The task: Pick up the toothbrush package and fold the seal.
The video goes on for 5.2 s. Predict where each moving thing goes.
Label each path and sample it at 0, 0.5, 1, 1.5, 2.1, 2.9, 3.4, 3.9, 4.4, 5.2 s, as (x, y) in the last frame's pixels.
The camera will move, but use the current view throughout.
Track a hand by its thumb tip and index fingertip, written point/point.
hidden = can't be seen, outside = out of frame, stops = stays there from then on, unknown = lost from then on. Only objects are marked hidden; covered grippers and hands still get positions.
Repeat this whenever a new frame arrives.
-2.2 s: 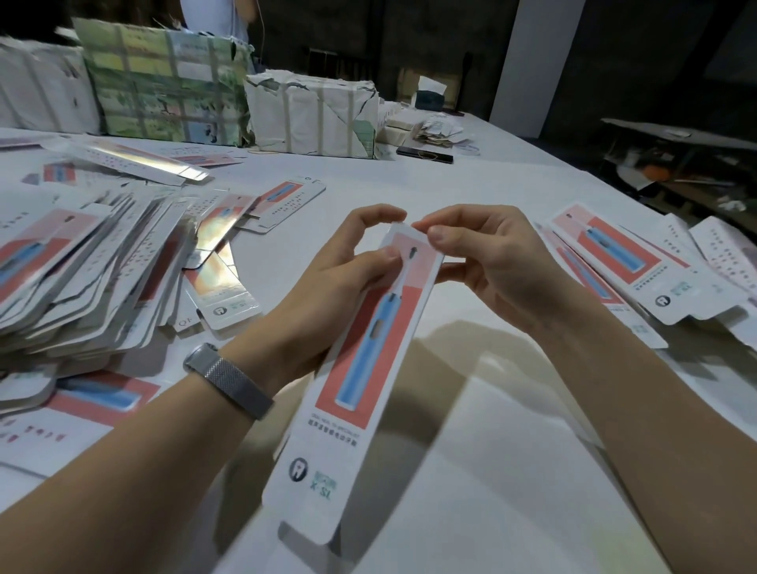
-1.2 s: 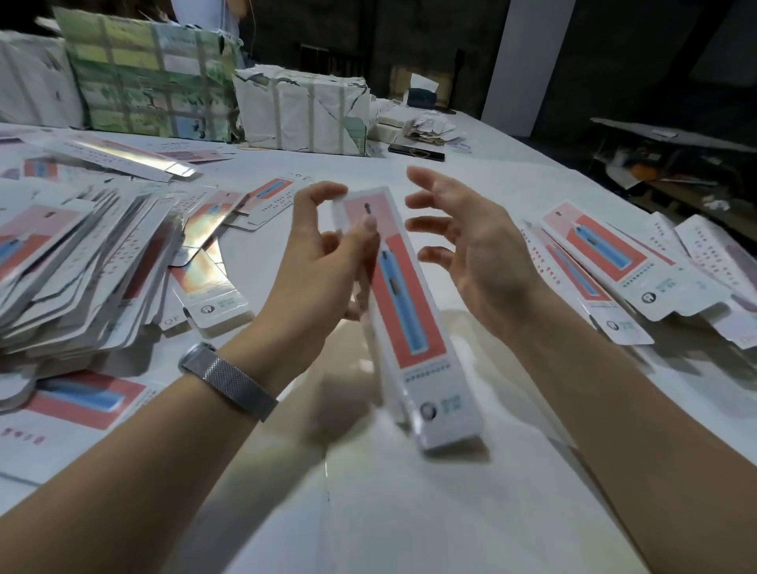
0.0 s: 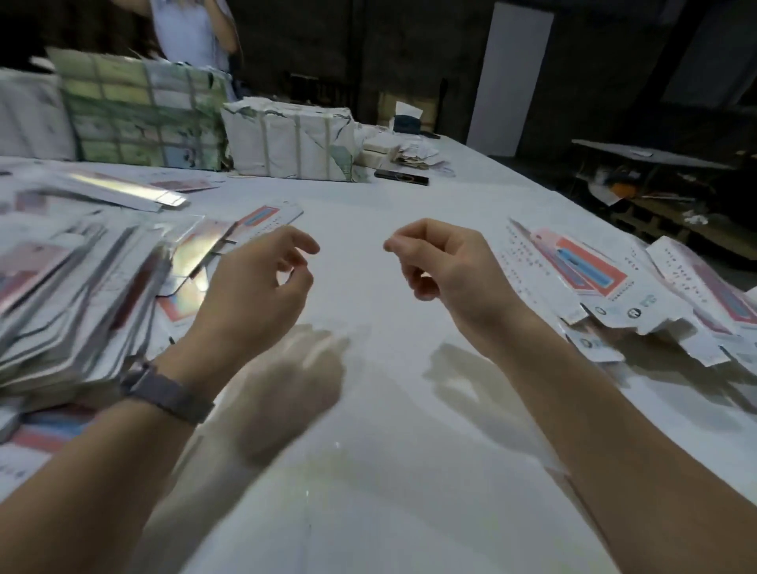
white and red toothbrush package: hidden (25, 304) (261, 226) (311, 325) (343, 348) (354, 369) (337, 353) (352, 345) (342, 364) (339, 371)
left hand: (306, 268)/(322, 251) (141, 260)/(142, 228) (269, 191)/(259, 99) (312, 269)/(336, 216) (350, 277)/(349, 236) (348, 245)/(396, 280) (314, 227)/(387, 270) (346, 231)/(326, 201) (343, 245)/(362, 227) (359, 255)/(368, 209)
right hand: (388, 245)/(388, 256) (317, 295)/(303, 304) (362, 235)/(344, 237) (330, 240)/(343, 187) (368, 245)/(356, 219) (372, 229)/(369, 254) (360, 232)/(346, 214) (374, 218)/(363, 194) (377, 236)/(373, 229) (381, 248)/(370, 248)

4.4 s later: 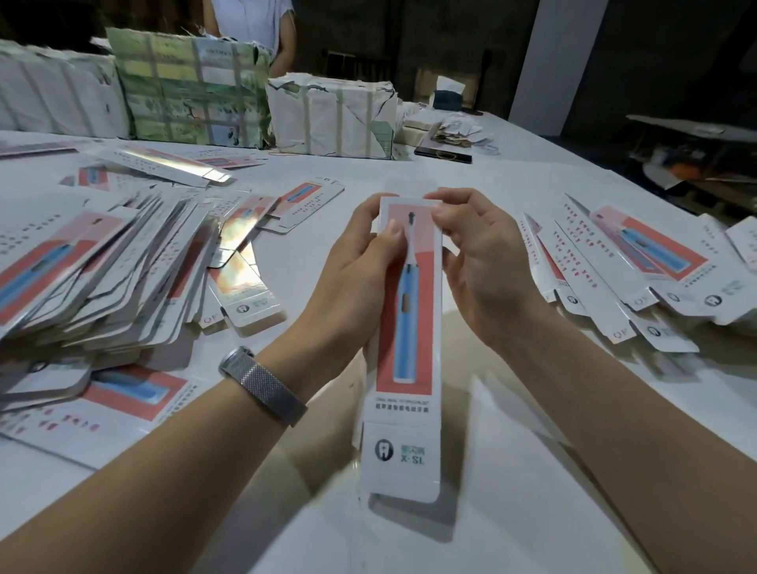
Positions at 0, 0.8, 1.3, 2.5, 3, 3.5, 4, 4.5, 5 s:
white and red toothbrush package: (405, 337) (400, 345) (396, 346) (469, 240) (672, 255) (657, 242) stops
white and red toothbrush package: hidden hidden hidden hidden hidden hidden (119, 288) (379, 240) (404, 306)
left hand: (397, 218)/(417, 199) (414, 228)/(424, 179) (414, 227)/(425, 188) (398, 203)/(373, 136) (412, 243)/(434, 227) (229, 228)/(195, 184) (211, 252)/(226, 219) (393, 189)/(416, 134) (413, 200)/(447, 173)
right hand: (431, 209)/(427, 201) (433, 222)/(424, 221) (451, 213)/(437, 219) (428, 240)/(445, 179) (625, 221)/(633, 197) (406, 239)/(382, 244) (368, 257)/(335, 263) (412, 214)/(421, 166) (416, 206)/(439, 138)

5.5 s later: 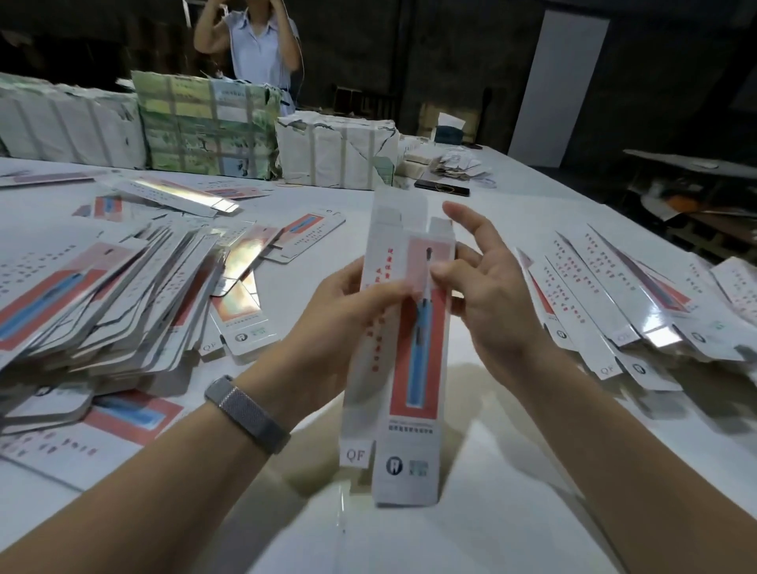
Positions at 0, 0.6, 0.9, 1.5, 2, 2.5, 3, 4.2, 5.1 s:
white and red toothbrush package: (402, 349) (403, 369) (420, 378) (403, 375) (413, 384) (381, 362) (387, 361) (406, 388) (408, 405)
left hand: (415, 283)/(419, 264) (389, 263)/(440, 303) (410, 263)/(471, 320) (405, 264)/(459, 323) (422, 270)/(465, 321) (357, 254)/(401, 285) (375, 244)/(376, 238) (399, 268)/(392, 245) (415, 281)/(421, 243)
right hand: (433, 258)/(436, 210) (429, 244)/(430, 261) (446, 247)/(441, 269) (436, 244)/(435, 285) (449, 233)/(440, 261) (430, 250)/(418, 219) (430, 260)/(417, 229) (441, 266)/(437, 231) (439, 265)/(427, 268)

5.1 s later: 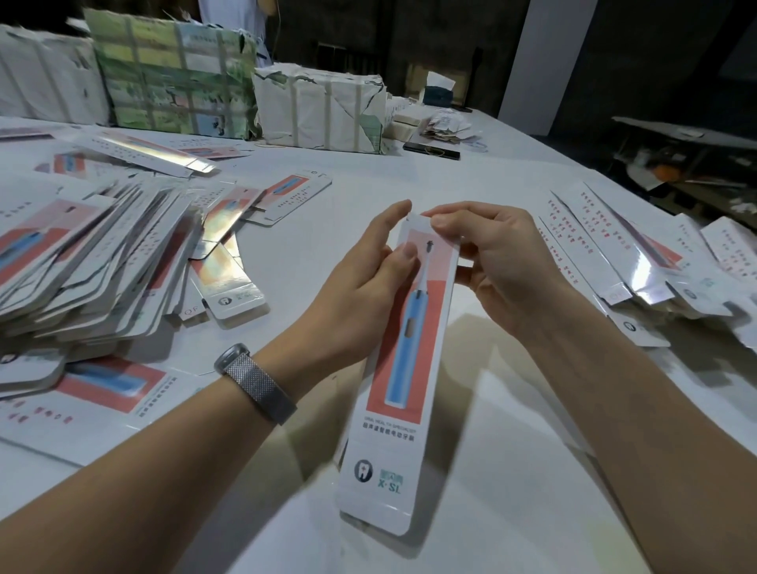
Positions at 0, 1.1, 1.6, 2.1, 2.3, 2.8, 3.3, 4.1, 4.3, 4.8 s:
white and red toothbrush package: (405, 361) (451, 241) (669, 237) stops
white and red toothbrush package: hidden hidden hidden hidden hidden (125, 259) (359, 166) (474, 297) (432, 319) (413, 308)
left hand: (409, 237)/(415, 197) (386, 193)/(367, 149) (359, 229)/(387, 219) (217, 229)/(187, 190) (181, 244)/(175, 194) (200, 264)/(208, 214) (349, 160)/(369, 102) (422, 282)/(416, 223) (434, 244)/(427, 202) (418, 274)/(413, 206)
right hand: (433, 222)/(422, 224) (411, 246)/(435, 164) (657, 200)/(641, 188) (394, 251)/(378, 244) (361, 276)/(339, 268) (369, 279)/(350, 275) (391, 230)/(367, 210) (455, 183)/(414, 217) (440, 210)/(401, 207) (437, 222)/(432, 155)

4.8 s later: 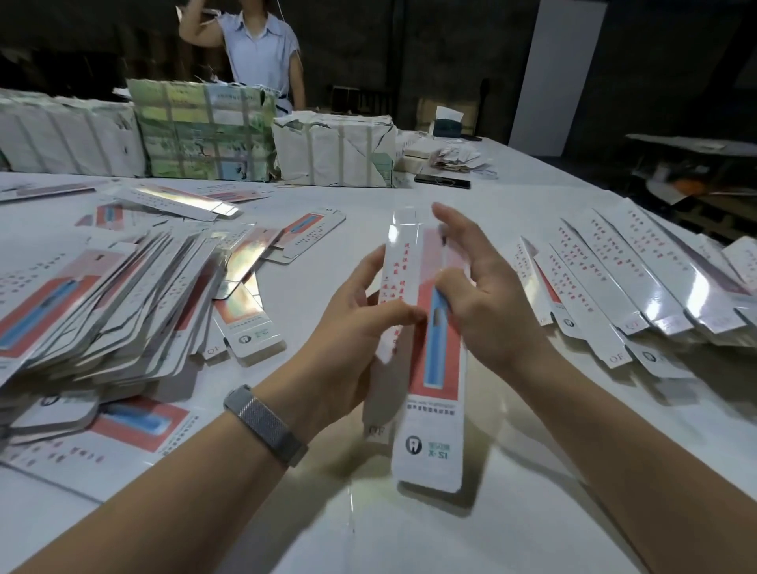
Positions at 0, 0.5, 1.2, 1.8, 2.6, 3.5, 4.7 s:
white and red toothbrush package: (423, 343) (418, 379) (419, 394) (400, 376) (413, 379) (428, 404) (423, 370)
left hand: (427, 309)/(419, 245) (389, 263)/(427, 307) (416, 266)/(462, 317) (371, 235)/(451, 282) (399, 257)/(411, 244) (434, 281)/(424, 235) (401, 254)/(401, 242)
right hand: (443, 259)/(435, 197) (410, 269)/(405, 261) (430, 264)/(438, 292) (427, 252)/(404, 248) (436, 246)/(416, 251) (440, 268)/(430, 267) (472, 216)/(419, 219)

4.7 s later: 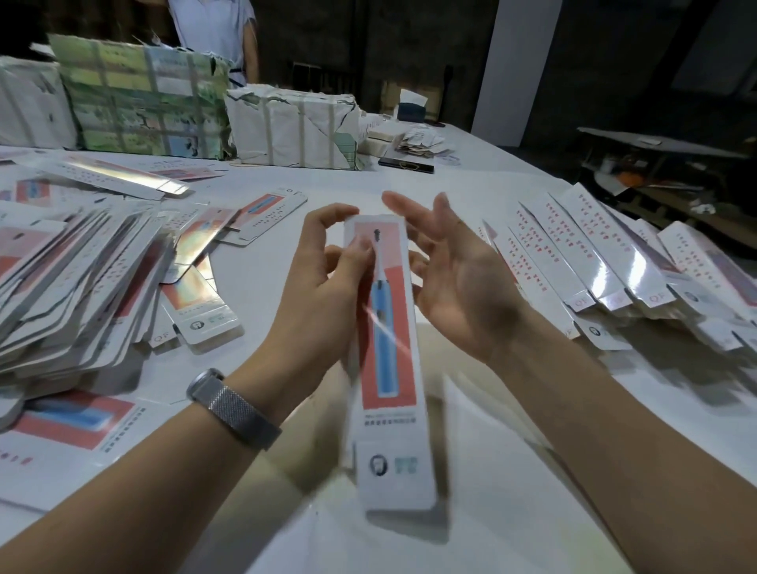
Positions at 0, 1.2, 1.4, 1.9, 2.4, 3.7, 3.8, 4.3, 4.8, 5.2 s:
white and red toothbrush package: (387, 349) (521, 290) stops
white and red toothbrush package: hidden hidden hidden (38, 306) (284, 219) (359, 328) (353, 335) (365, 352) (364, 353) (358, 346)
left hand: (363, 232)/(363, 219) (249, 248)/(244, 207) (161, 247)/(124, 202) (138, 275)/(163, 236) (256, 142)/(246, 69) (353, 235)/(396, 259) (318, 217)/(390, 262) (346, 234)/(408, 287) (344, 230)/(404, 286) (342, 221)/(401, 276)
right hand: (434, 194)/(382, 196) (441, 267)/(449, 238) (383, 280)/(377, 251) (297, 281)/(285, 269) (325, 189)/(361, 118) (365, 231)/(360, 202) (358, 227)/(356, 213) (386, 224)/(394, 252) (363, 233)/(367, 243) (363, 221)/(365, 229)

